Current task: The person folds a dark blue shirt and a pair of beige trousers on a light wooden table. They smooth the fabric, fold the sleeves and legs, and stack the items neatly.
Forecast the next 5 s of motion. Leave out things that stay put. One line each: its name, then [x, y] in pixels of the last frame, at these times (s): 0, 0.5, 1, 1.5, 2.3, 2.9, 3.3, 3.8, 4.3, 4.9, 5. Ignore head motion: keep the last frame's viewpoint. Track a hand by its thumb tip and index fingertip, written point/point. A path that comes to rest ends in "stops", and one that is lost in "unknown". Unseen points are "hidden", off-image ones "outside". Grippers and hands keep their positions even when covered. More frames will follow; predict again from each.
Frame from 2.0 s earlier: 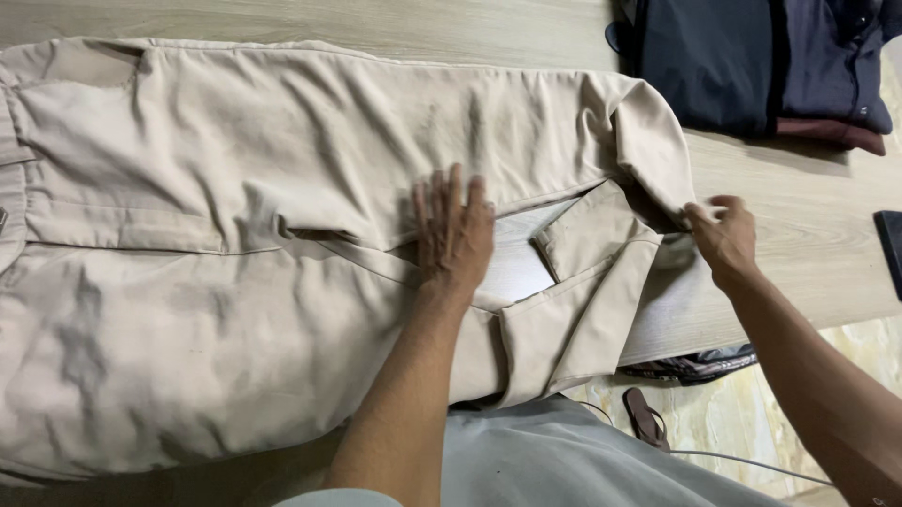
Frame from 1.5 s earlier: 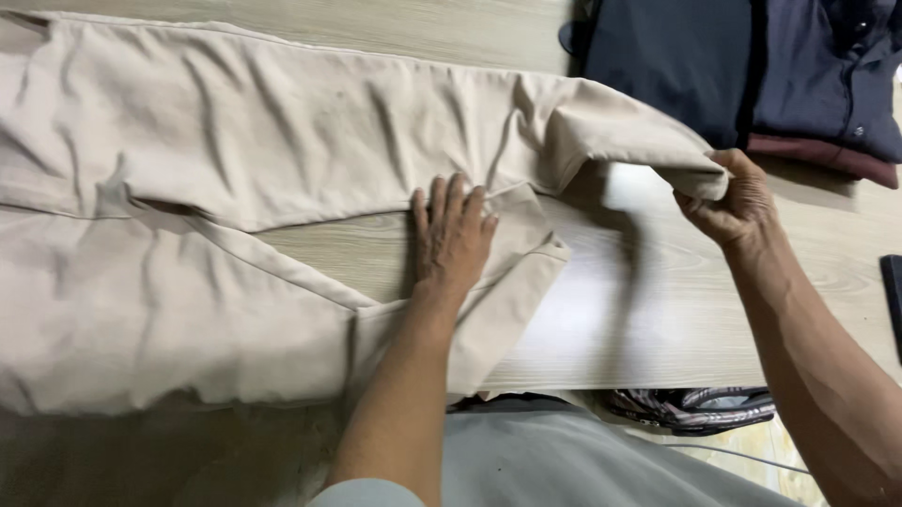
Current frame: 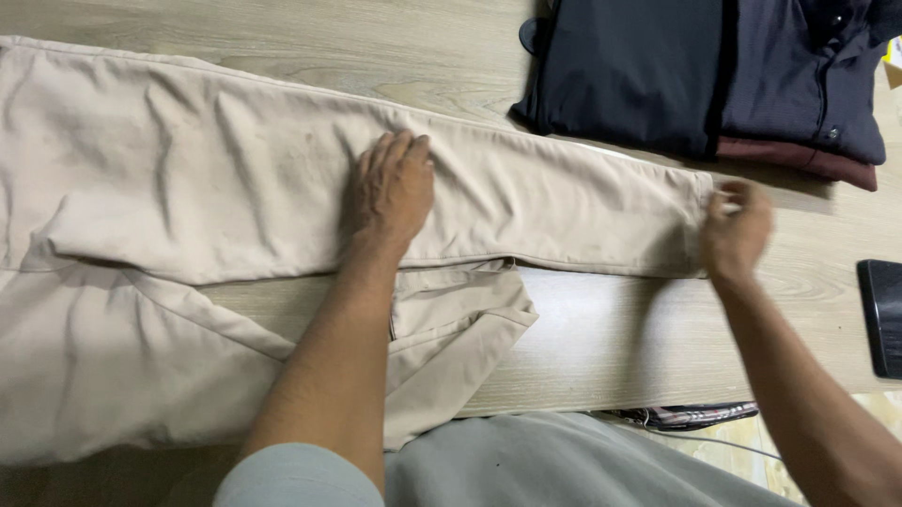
beige trousers: [190, 232] [198, 233] [208, 235] [208, 246] [210, 232] [206, 223] [274, 225] [280, 247] [280, 260] [296, 240] [289, 240]
left hand: [430, 166]/[424, 141] [464, 173]/[447, 125] [537, 200]/[526, 153] [537, 212]/[526, 164] [490, 171]/[465, 124] [425, 158]/[415, 126] [229, 111]/[217, 83] [109, 90]/[80, 50] [112, 99]/[72, 49] [332, 157]/[319, 106] [329, 166]/[320, 116]
right hand: [708, 195]/[718, 187] [582, 191]/[608, 150] [580, 197]/[606, 158] [651, 195]/[687, 164] [561, 198]/[587, 154] [652, 194]/[691, 168] [416, 159]/[440, 117] [309, 152]/[340, 106] [377, 166]/[414, 121] [414, 156]/[449, 112] [449, 167]/[483, 126]

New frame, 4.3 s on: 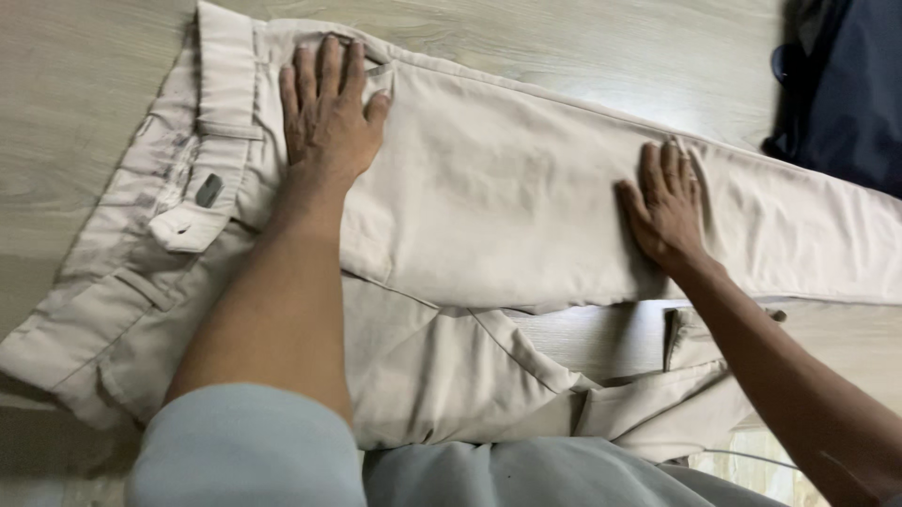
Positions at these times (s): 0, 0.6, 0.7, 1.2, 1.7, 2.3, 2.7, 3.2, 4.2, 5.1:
beige trousers: [514, 268] [510, 244] [503, 244] [443, 236] [446, 243] [467, 238] [475, 234] [457, 247] [462, 239] [490, 245]
left hand: [386, 94]/[352, 37] [584, 171]/[573, 117] [578, 179]/[570, 126] [645, 191]/[635, 141] [655, 208]/[645, 155] [676, 207]/[663, 162] [762, 204]/[756, 155] [724, 227]/[716, 175] [733, 222]/[734, 178] [794, 235]/[788, 187]
right hand: [622, 182]/[653, 138] [651, 174]/[683, 131] [686, 189]/[716, 148] [706, 194]/[734, 152] [722, 187]/[730, 147] [753, 200]/[776, 166] [773, 198]/[801, 164] [853, 226]/[888, 200] [835, 228]/[862, 195] [872, 233]/[900, 199]

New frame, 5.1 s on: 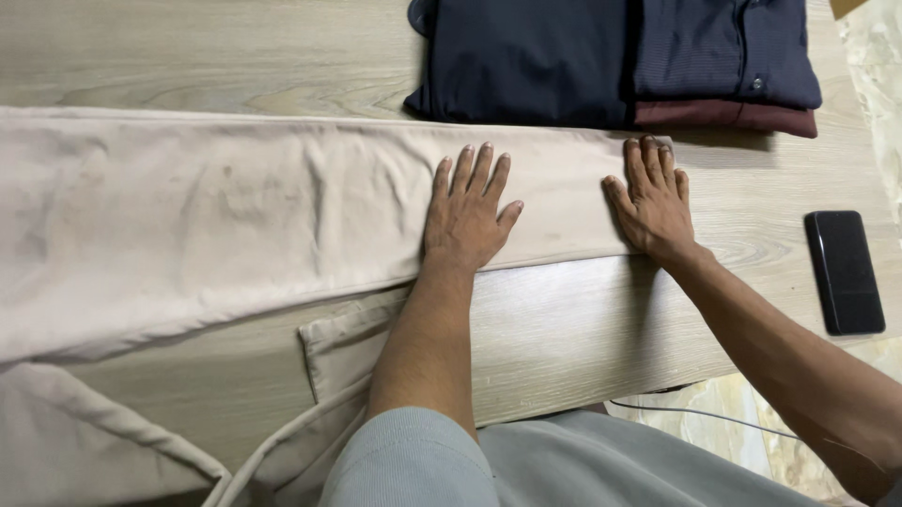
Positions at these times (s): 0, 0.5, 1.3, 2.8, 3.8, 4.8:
beige trousers: [99, 303] [79, 285] [68, 306] [84, 367] [71, 315] [63, 286]
left hand: [520, 205]/[505, 155] [451, 190]/[448, 191] [270, 347]/[288, 352] [52, 496]/[108, 429] [110, 444]/[167, 402] outside
right hand: [608, 182]/[637, 140] [609, 172]/[612, 157] [418, 336]/[422, 312] [493, 418]/[473, 395] [304, 485]/[249, 502] [436, 408]/[421, 411]

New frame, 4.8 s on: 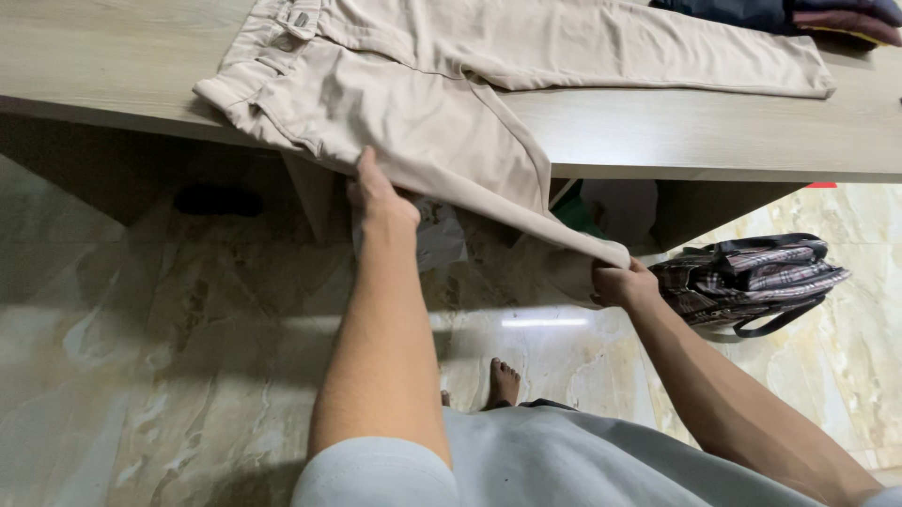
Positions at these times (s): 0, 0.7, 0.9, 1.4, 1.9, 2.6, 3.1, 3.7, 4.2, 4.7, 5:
beige trousers: [458, 106] [509, 102] [511, 84] [522, 62] [496, 61] [493, 73] [491, 62] [516, 50] [534, 52] [519, 62] [535, 69]
left hand: [367, 148]/[371, 165] [315, 91]/[293, 110] [320, 33]/[283, 56] outside outside outside [676, 94]/[680, 95] [664, 90]/[669, 88] [671, 121]/[674, 115] [674, 137]/[692, 126] [708, 138]/[710, 126]
right hand: [627, 256]/[604, 269] [825, 179]/[816, 187] [872, 133]/[865, 137] [847, 84]/[863, 85] [804, 40]/[797, 49] [739, 111]/[754, 128] [814, 110]/[827, 110] [794, 82]/[793, 82] [800, 118]/[785, 132] [791, 123]/[791, 137] [813, 126]/[843, 123]

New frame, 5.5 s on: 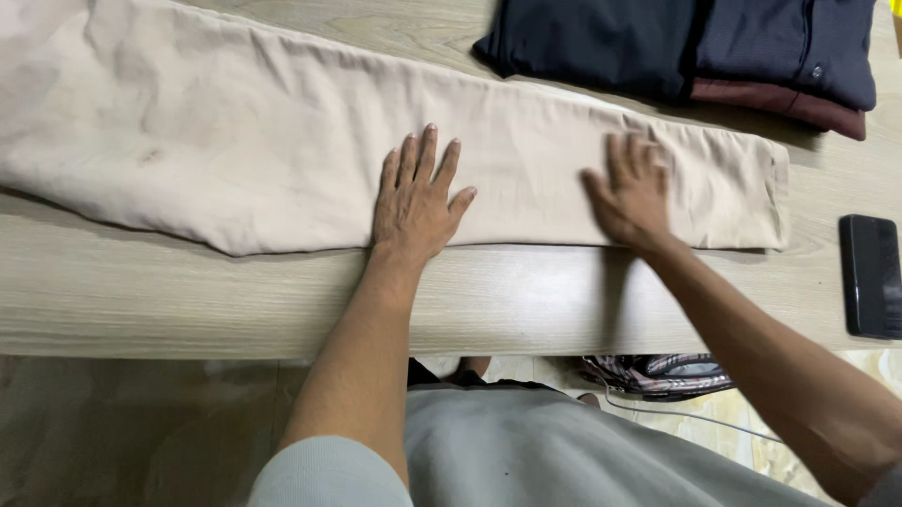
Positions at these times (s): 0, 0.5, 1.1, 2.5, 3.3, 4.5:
beige trousers: [275, 141] [261, 159] [266, 158] [263, 140] [308, 171] [334, 175]
left hand: [476, 188]/[455, 138] [461, 145]/[452, 98] [501, 156]/[484, 109] [403, 154]/[385, 123] [352, 212]/[340, 214] outside
right hand: [586, 172]/[617, 135] [519, 158]/[544, 117] [653, 175]/[690, 151] [527, 157]/[536, 113] [433, 144]/[422, 129] [328, 135]/[349, 90]

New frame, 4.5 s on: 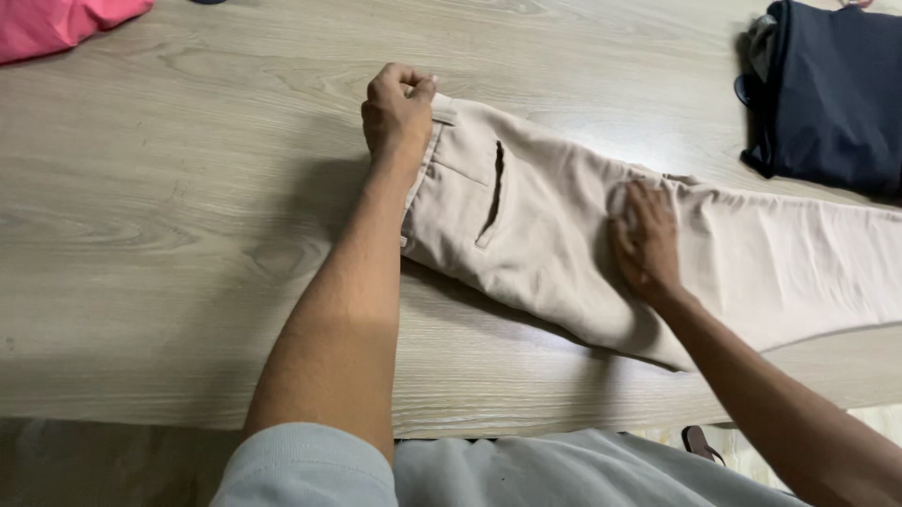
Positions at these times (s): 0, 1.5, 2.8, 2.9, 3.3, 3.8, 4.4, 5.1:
beige trousers: [691, 268] [632, 250] [512, 254] [515, 253] [514, 248] [478, 240] [489, 242] [426, 240]
left hand: [430, 88]/[422, 95] [459, 161]/[418, 115] [536, 223]/[528, 180] [538, 220]/[530, 178] [538, 217]/[529, 178] [712, 240]/[706, 210] [712, 261]/[700, 223] [696, 252]/[682, 220]
right hand: [612, 220]/[626, 181] [642, 212]/[665, 180] [726, 216]/[751, 199] [688, 224]/[709, 189] [741, 232]/[766, 211] [732, 229]/[745, 194] [856, 248]/[881, 244] [853, 251]/[836, 267]

